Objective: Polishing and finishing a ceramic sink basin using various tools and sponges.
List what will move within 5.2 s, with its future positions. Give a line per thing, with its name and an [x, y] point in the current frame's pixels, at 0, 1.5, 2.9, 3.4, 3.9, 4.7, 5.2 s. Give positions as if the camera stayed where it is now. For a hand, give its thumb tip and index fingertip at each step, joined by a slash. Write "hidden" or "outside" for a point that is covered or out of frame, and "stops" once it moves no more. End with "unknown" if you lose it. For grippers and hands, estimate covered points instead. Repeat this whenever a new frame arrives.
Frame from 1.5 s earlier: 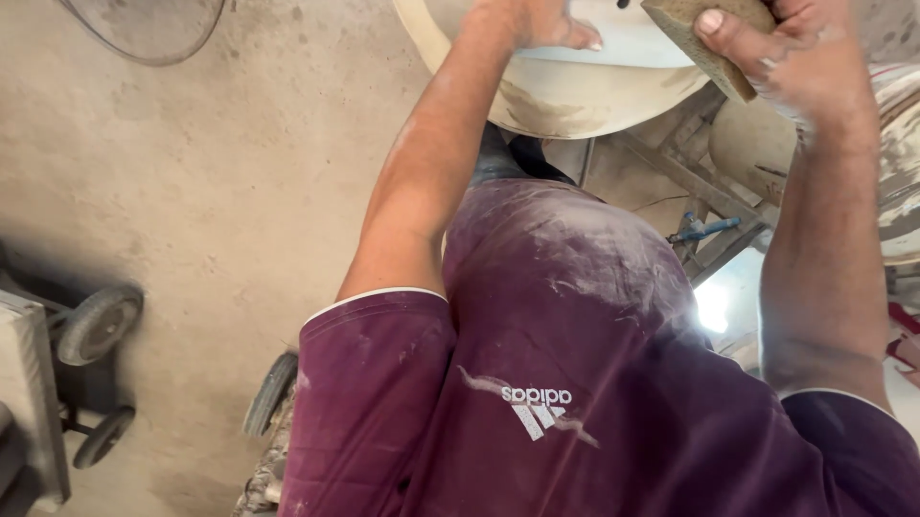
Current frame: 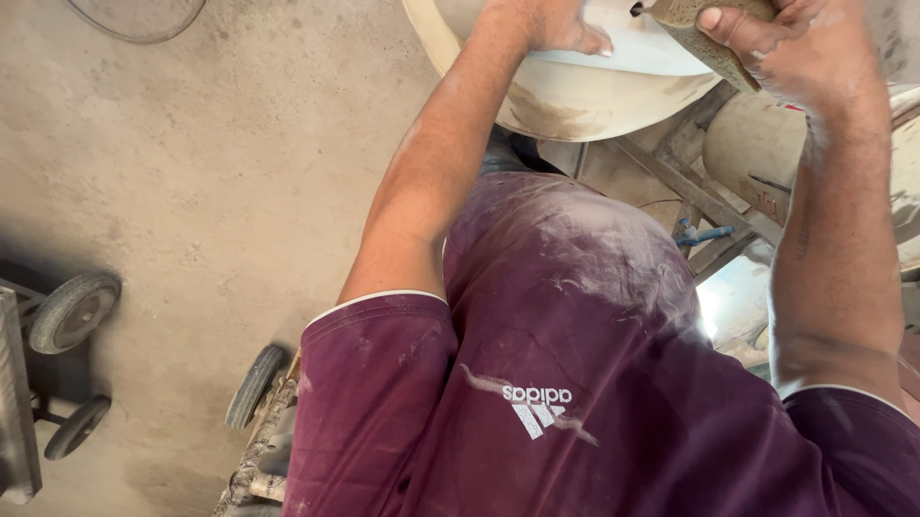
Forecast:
white ceramic sink basin: [611, 29] [611, 29] [611, 29] [611, 29] [611, 29] [743, 37] [747, 39]

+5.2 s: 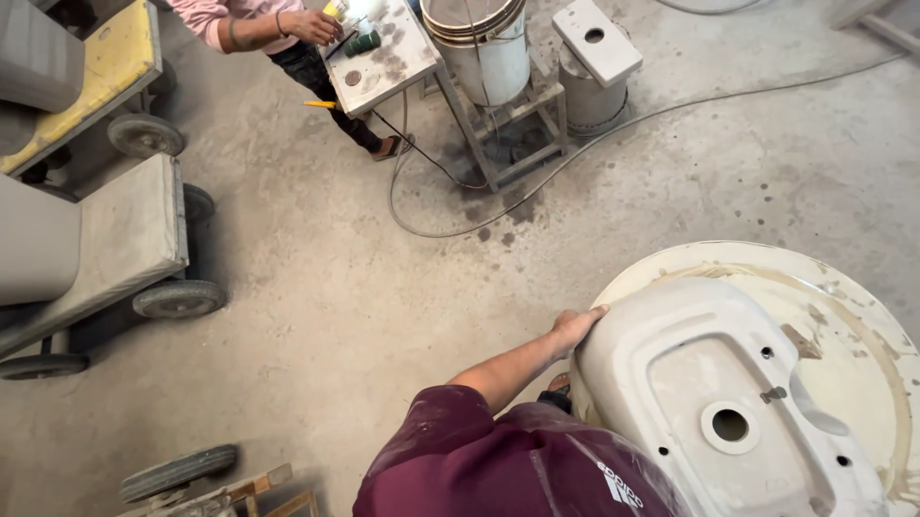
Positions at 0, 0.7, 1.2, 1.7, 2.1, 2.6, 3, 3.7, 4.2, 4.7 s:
white ceramic sink basin: [723, 409] [805, 419] outside [906, 378] [869, 440] [693, 435] [637, 435] [586, 475] [623, 452] [644, 437]
left hand: [604, 310]/[590, 324] [671, 304]/[668, 316] [834, 225]/[824, 231] [847, 201]/[843, 220] [736, 286]/[740, 299] [587, 325]/[603, 342] [566, 326]/[579, 343] [579, 333]/[581, 345] [586, 327]/[588, 342] [563, 313]/[569, 330]

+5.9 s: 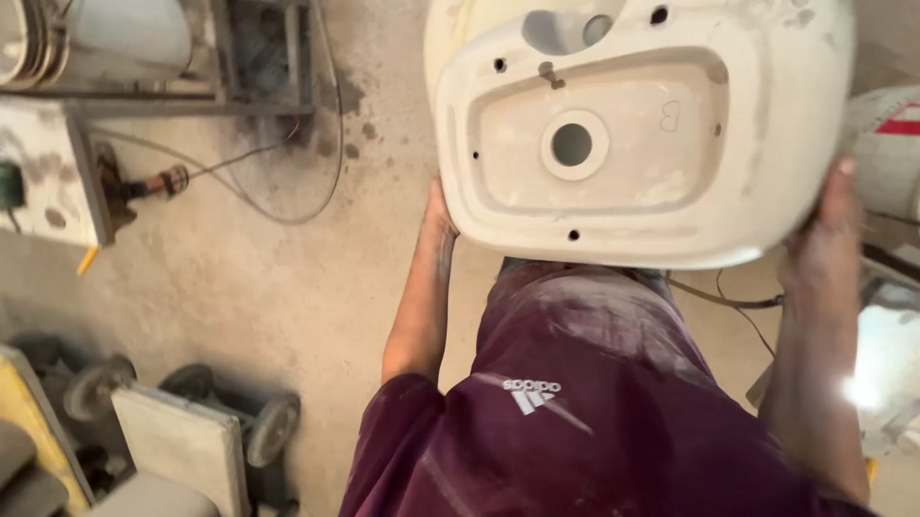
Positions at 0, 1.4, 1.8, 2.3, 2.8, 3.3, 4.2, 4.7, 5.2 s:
white ceramic sink basin: [625, 132] [655, 120] [677, 116] [680, 101] [687, 77] outside outside outside outside
round cream turntable: [604, 57] [604, 57] [645, 75] [650, 82] [640, 69] stops
left hand: [456, 159]/[478, 154] [481, 150]/[501, 172] [521, 211]/[555, 225] [511, 146]/[540, 161] [544, 133]/[550, 143] [629, 132]/[611, 130] outside outside outside
right hand: [838, 165]/[797, 153] [851, 179]/[801, 164] [715, 222]/[673, 215] [791, 186]/[735, 179] [769, 146]/[749, 125] outside outside outside outside

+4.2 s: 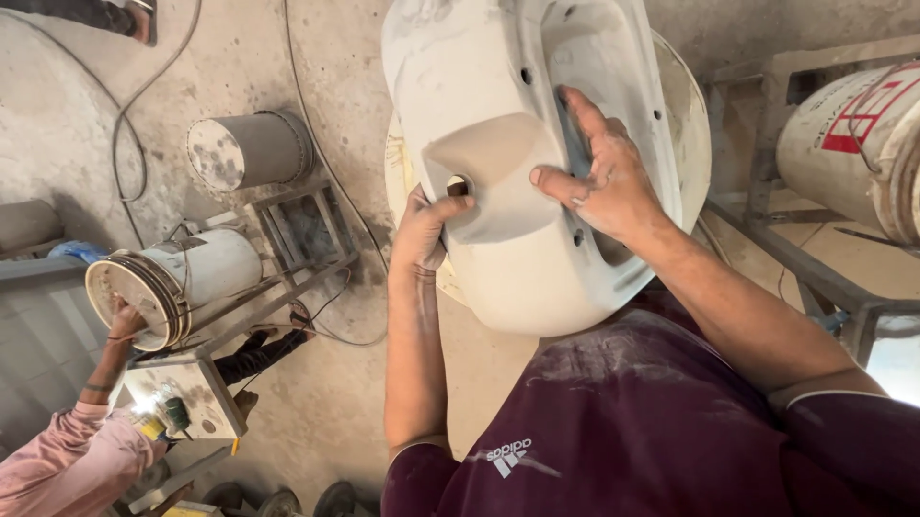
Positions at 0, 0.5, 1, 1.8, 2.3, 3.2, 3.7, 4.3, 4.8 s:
white ceramic sink basin: [532, 158] [455, 114] [456, 40] [497, 44] [499, 29] [508, 78] [500, 85] [506, 77] [498, 69]
left hand: [467, 198]/[460, 172] [414, 152]/[410, 106] [445, 68]/outside [478, 142]/[502, 73] [474, 94]/[503, 41] [496, 155]/[510, 109] [492, 155]/[505, 109] [492, 160]/[506, 108] [486, 162]/[498, 115]
right hand: [535, 178]/[568, 89] [508, 112]/[519, 26] [523, 63]/[490, 49] [504, 181]/[494, 163] [583, 262]/[578, 241] [592, 258]/[584, 244] [586, 255]/[579, 246] outside unknown

